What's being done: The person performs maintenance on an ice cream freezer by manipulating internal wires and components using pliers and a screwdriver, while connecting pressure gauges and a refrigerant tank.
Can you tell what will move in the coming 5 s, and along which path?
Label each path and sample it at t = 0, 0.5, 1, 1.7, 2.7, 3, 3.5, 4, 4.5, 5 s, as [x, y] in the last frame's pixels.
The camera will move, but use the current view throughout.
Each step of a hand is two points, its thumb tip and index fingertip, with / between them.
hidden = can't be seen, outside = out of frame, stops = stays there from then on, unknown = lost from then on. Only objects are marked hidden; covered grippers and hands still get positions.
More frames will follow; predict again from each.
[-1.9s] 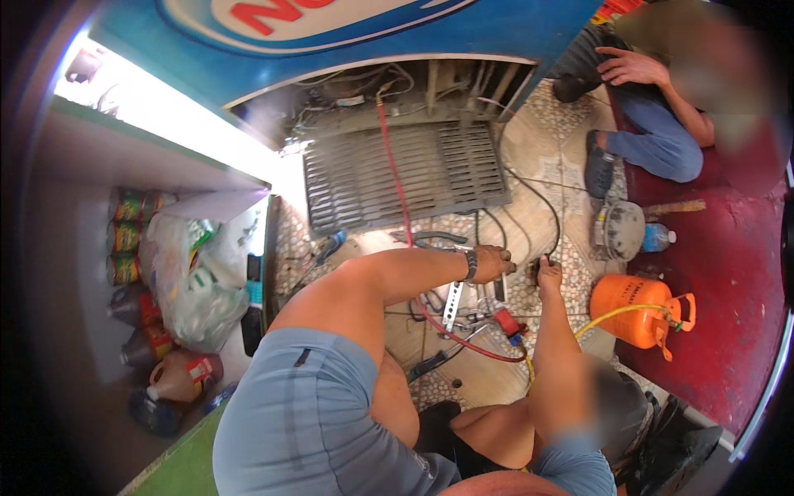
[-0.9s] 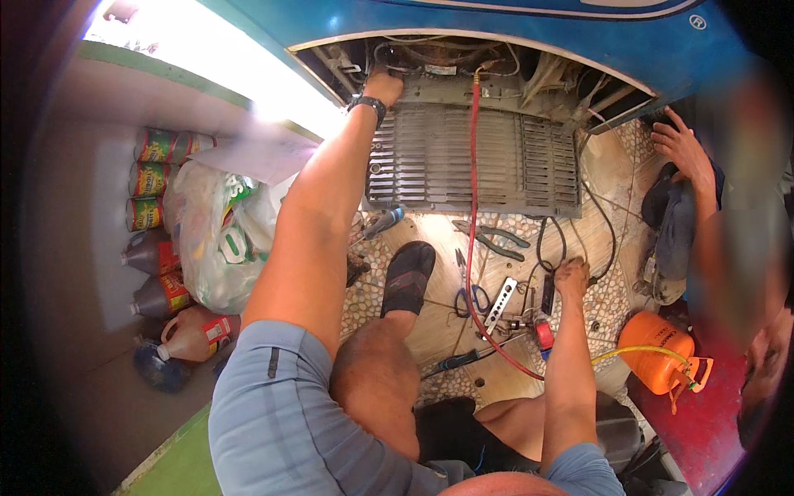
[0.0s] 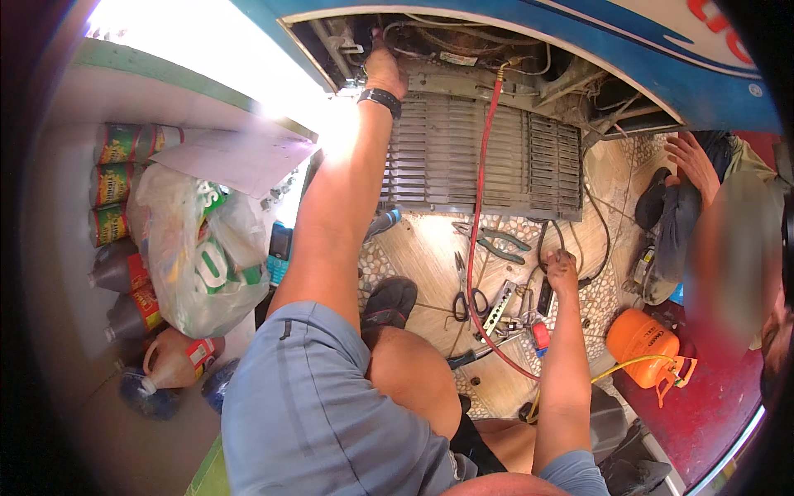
left hand: [379, 31]/[393, 23] [383, 40]/[393, 28] [398, 41]/[405, 34] [381, 29]/[387, 22] [400, 37]/[404, 29] [376, 30]/[384, 20] [369, 25]/[383, 11] [367, 17]/[386, 5] [374, 13]/[383, 4] [391, 43]/[392, 37]

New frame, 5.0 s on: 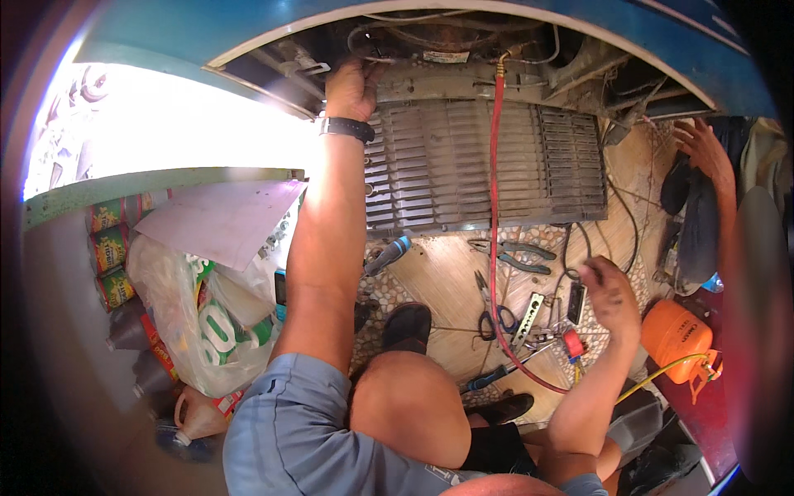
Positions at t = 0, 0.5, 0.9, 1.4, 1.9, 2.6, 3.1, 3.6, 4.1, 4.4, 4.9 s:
small black relay part: hidden hidden hidden [396, 75] [456, 195] [481, 254] [475, 259] [474, 256] [474, 255] [469, 257] [477, 257]
compressor wire bundle with connector: [347, 64] [367, 67] [367, 70] [372, 70] hidden hidden hidden hidden hidden hidden hidden
left hand: [363, 50]/[363, 42] [368, 49]/[373, 47] [358, 56]/[364, 53] [367, 47]/[371, 42] [347, 33]/[365, 20] [357, 16]/[355, 13] [350, 12]/[353, 10] [347, 15]/[353, 12] [349, 18]/[349, 18] [356, 34]/[357, 28] [356, 25]/[364, 13]
right hand: [579, 268]/[583, 264] [380, 65]/[390, 62] [371, 64]/[383, 71] [390, 70]/[404, 69] [448, 184]/[450, 186] [475, 245]/[478, 245] [470, 254]/[473, 252] [466, 255]/[470, 252] [466, 254]/[470, 251] [463, 254]/[466, 252] [471, 252]/[475, 250]

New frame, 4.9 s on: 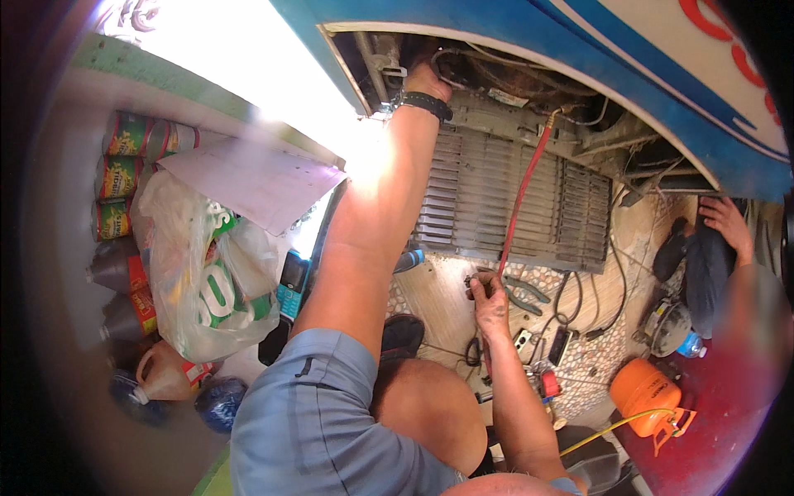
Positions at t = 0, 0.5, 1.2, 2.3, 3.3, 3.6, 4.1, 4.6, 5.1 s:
small black relay part: [478, 285] [481, 284] [480, 283] [511, 292] [433, 89] [439, 92] [442, 93] [467, 143] [539, 317]
compressor wire bundle with connector: hidden hidden hidden hidden [403, 73] [423, 79] [424, 81] [420, 76] [428, 58]
left hand: [428, 43]/[438, 35] [434, 47]/[438, 42] [433, 53]/[437, 45] [432, 68]/[439, 63] [407, 76]/[416, 72] [426, 76]/[432, 70] [430, 76]/[434, 70] [438, 95]/[441, 81] [431, 71]/[437, 64]
right hand: [474, 279]/[477, 278] [476, 277]/[478, 278] [474, 277]/[478, 277] [505, 288]/[511, 284] [421, 76]/[436, 83] [440, 80]/[442, 87] [442, 83]/[443, 87] [456, 153]/[462, 144] [526, 328]/[536, 315]

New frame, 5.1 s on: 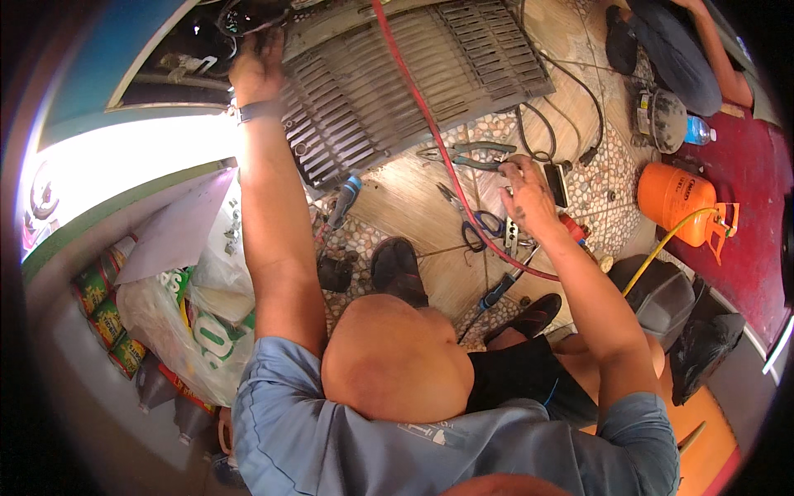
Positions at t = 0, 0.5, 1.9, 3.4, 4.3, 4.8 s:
dark-handled scissors: [474, 223] [474, 223] [454, 239] [272, 77] [252, 85] [287, 66]
compressor wire bundle with connector: [236, 33] [240, 37] [240, 43] [234, 58] [228, 65] [236, 52]
left hand: [246, 39]/[248, 30] [272, 37]/[260, 30] [262, 40]/[258, 32] [257, 57]/[244, 52] [251, 61]/[244, 59] [263, 52]/[254, 46]
right hand: [505, 187]/[506, 168] [461, 256]/[458, 238] [456, 262]/[457, 231] [274, 83]/[292, 75] [255, 85]/[273, 74] [284, 74]/[303, 54]

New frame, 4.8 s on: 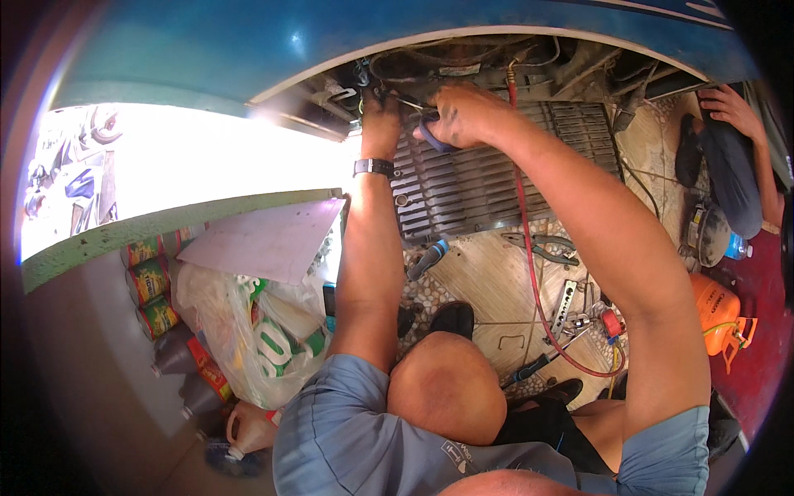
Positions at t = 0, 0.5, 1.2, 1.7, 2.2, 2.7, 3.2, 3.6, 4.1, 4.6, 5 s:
dark-handled scissors: [426, 124] [424, 122] [423, 127] [438, 119] [440, 115] [444, 120] [431, 123] [421, 125] [419, 128] [419, 127] [501, 306]
compressor wire bundle with connector: [367, 82] [369, 80] [368, 81] [368, 83] [368, 83] [371, 84] [375, 87] [369, 84] [375, 83] [373, 77] [357, 65]
left hand: [395, 93]/[383, 82] [397, 95]/[387, 81] [395, 91]/[383, 82] [398, 96]/[396, 87] [394, 97]/[392, 84] [393, 94]/[384, 83] [396, 97]/[376, 86] [393, 100]/[378, 89] [402, 94]/[381, 86] [399, 85]/[363, 80] [380, 78]/[361, 69]
right hand: [421, 131]/[439, 116] [435, 126]/[437, 115] [417, 135]/[434, 120] [429, 135]/[442, 112] [437, 127]/[430, 97] [447, 128]/[436, 95] [430, 133]/[442, 118] [433, 129]/[437, 124] [428, 123]/[438, 118] [419, 134]/[429, 129] [503, 319]/[512, 297]

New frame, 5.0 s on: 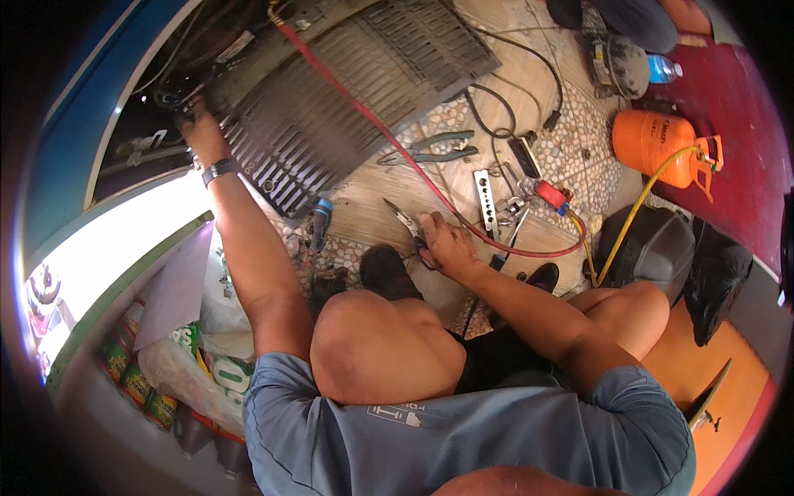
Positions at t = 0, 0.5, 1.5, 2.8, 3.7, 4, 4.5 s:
blue and black screwdriver: [319, 227] [319, 227] [324, 207] [246, 101] [248, 80] [247, 78] [221, 117]
left hand: [199, 98]/[184, 100] [195, 100]/[186, 99] [213, 81]/[203, 84] [216, 98]/[203, 94] [215, 99]/[199, 93] [215, 94]/[206, 91] [206, 103]/[192, 101]
right hand: [427, 243]/[424, 218] [483, 288]/[497, 272] [336, 237]/[322, 229] [250, 105]/[255, 86] [257, 88]/[245, 65] [251, 85]/[240, 62] [252, 130]/[217, 125]

